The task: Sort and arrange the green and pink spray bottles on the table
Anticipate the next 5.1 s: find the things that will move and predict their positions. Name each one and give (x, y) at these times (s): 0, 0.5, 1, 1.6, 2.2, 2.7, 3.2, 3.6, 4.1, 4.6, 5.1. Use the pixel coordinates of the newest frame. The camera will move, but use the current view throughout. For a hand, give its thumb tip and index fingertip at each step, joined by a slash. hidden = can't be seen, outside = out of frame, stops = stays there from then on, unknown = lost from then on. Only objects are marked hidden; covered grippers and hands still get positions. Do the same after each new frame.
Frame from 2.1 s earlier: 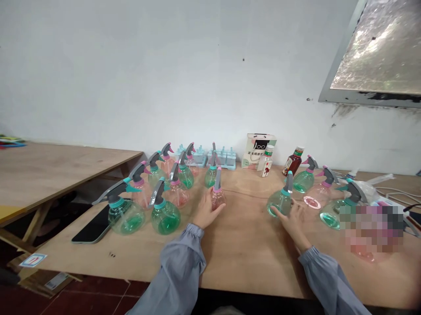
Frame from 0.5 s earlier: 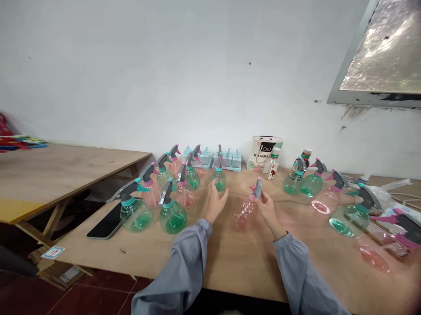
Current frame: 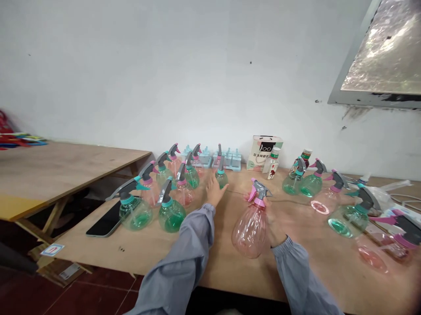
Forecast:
pink spray bottle: (252, 224) (250, 224) (251, 223) (283, 222) (300, 220) (307, 197) stops
green spray bottle: (221, 178) (221, 192) (221, 191) (222, 192) (222, 192) (223, 193) (235, 202) (248, 215) (251, 219) (248, 233) (244, 234)
pink spray bottle: (219, 159) (219, 159) (219, 159) (219, 159) (219, 159) (219, 159) (219, 159) (219, 159) (221, 159) (220, 195) (218, 198)
left hand: (226, 184)/(213, 173) (227, 200)/(214, 185) (227, 201)/(214, 186) (228, 201)/(216, 185) (228, 201)/(215, 185) (228, 202)/(216, 186) (242, 213)/(229, 196) (236, 192)/(233, 182) (227, 161)/(223, 154) (223, 195)/(226, 185) (226, 202)/(228, 191)
right hand: (263, 195)/(246, 193) (262, 200)/(248, 193) (256, 203)/(253, 195) (284, 203)/(289, 185) (303, 213)/(308, 210) (310, 186)/(315, 189) (275, 201)/(279, 193) (245, 202)/(251, 187) (253, 202)/(251, 190) (255, 204)/(249, 202) (251, 204)/(246, 203)

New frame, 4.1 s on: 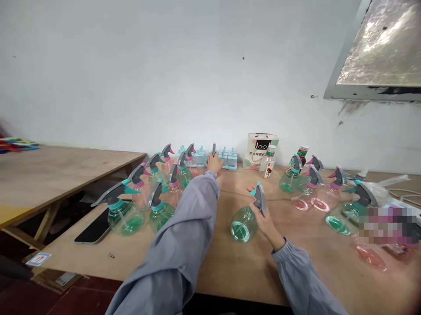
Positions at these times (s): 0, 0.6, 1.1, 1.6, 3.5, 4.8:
green spray bottle: (245, 221) (241, 238) (237, 239) (238, 238) (323, 216) (320, 216)
pink spray bottle: (214, 160) (212, 198) (214, 201) (214, 201) (213, 203) (247, 226)
green spray bottle: (160, 213) (160, 213) (160, 213) (160, 213) (160, 213) (172, 212)
left hand: (222, 162)/(218, 154) (218, 197)/(221, 186) (222, 204)/(223, 192) (222, 204)/(223, 192) (223, 205)/(224, 197) (182, 212)/(165, 203)
right hand: (248, 203)/(246, 191) (250, 205)/(244, 204) (245, 206)/(241, 205) (249, 202)/(246, 202) (315, 224)/(345, 215) (247, 200)/(241, 196)

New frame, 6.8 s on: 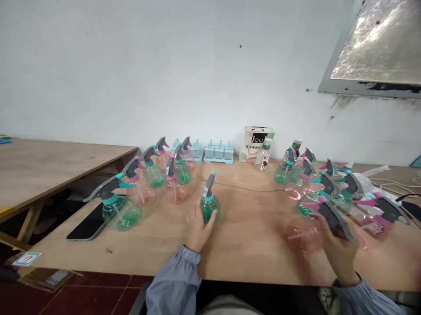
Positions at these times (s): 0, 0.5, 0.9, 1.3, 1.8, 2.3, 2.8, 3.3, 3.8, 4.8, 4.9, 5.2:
pink spray bottle: (309, 231) (322, 230) (339, 229) stops
green spray bottle: (209, 206) (210, 206) (210, 206) (218, 209) (222, 210) (227, 212) (226, 212) (227, 212) (238, 207) (266, 184) (266, 174) (267, 169)
pink spray bottle: (175, 187) (175, 187) (175, 187) (175, 187) (175, 187) (183, 187) (188, 187) (188, 186) (189, 186) (191, 188) (191, 187) (194, 188)
left hand: (213, 210)/(201, 195) (213, 210)/(201, 196) (214, 210)/(203, 196) (219, 215)/(210, 198) (198, 201)/(186, 186) unknown

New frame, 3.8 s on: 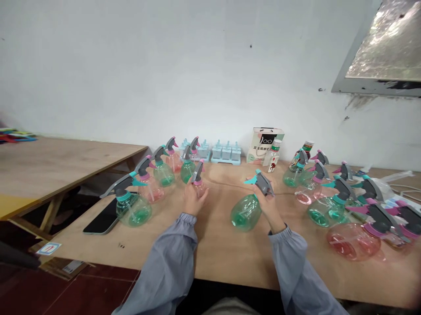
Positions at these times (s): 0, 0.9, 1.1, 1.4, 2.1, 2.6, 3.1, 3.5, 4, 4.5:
green spray bottle: (248, 209) (275, 186) (275, 176) (276, 171) stops
pink spray bottle: (197, 186) (199, 188) (200, 187) (203, 188) (240, 208) (242, 209) (242, 209) (244, 208) (274, 199) (290, 188)
green spray bottle: (187, 170) (187, 170) (187, 170) (187, 170) (187, 170) (190, 168) (215, 192) stops
left hand: (205, 188)/(196, 180) (208, 188)/(199, 181) (208, 188)/(200, 181) (210, 189)/(201, 182) (212, 188)/(207, 177) (200, 174)/(184, 167) (222, 202)/(207, 190) stops
right hand: (253, 183)/(257, 180) (267, 181)/(285, 180) (267, 170)/(284, 170) (270, 163)/(288, 166) (234, 191)/(238, 189) (244, 188)/(243, 189) (249, 186)/(248, 188) (246, 187)/(247, 185) (273, 182)/(277, 178) (287, 170)/(295, 163)

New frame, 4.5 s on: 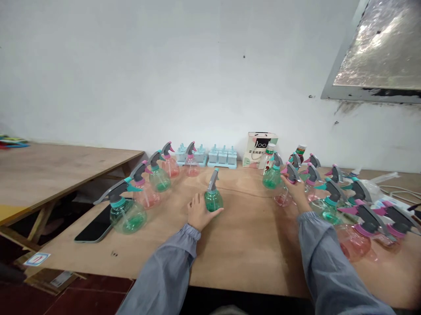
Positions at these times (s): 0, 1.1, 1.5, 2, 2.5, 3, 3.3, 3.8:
green spray bottle: (213, 196) (239, 214) (242, 222) (239, 221) (244, 222) (249, 220) (289, 214) (297, 212)
pink spray bottle: (191, 164) (191, 162) (197, 177) (208, 195) stops
left hand: (220, 208)/(206, 195) (201, 160)/(195, 154) (203, 183)/(203, 173) (214, 203)/(214, 192) stops
right hand: (282, 174)/(289, 167) (239, 195)/(240, 186) (251, 185)/(242, 189) (253, 185)/(244, 192) (259, 185)/(248, 190) (266, 188)/(257, 192) (293, 196)/(293, 199) unknown

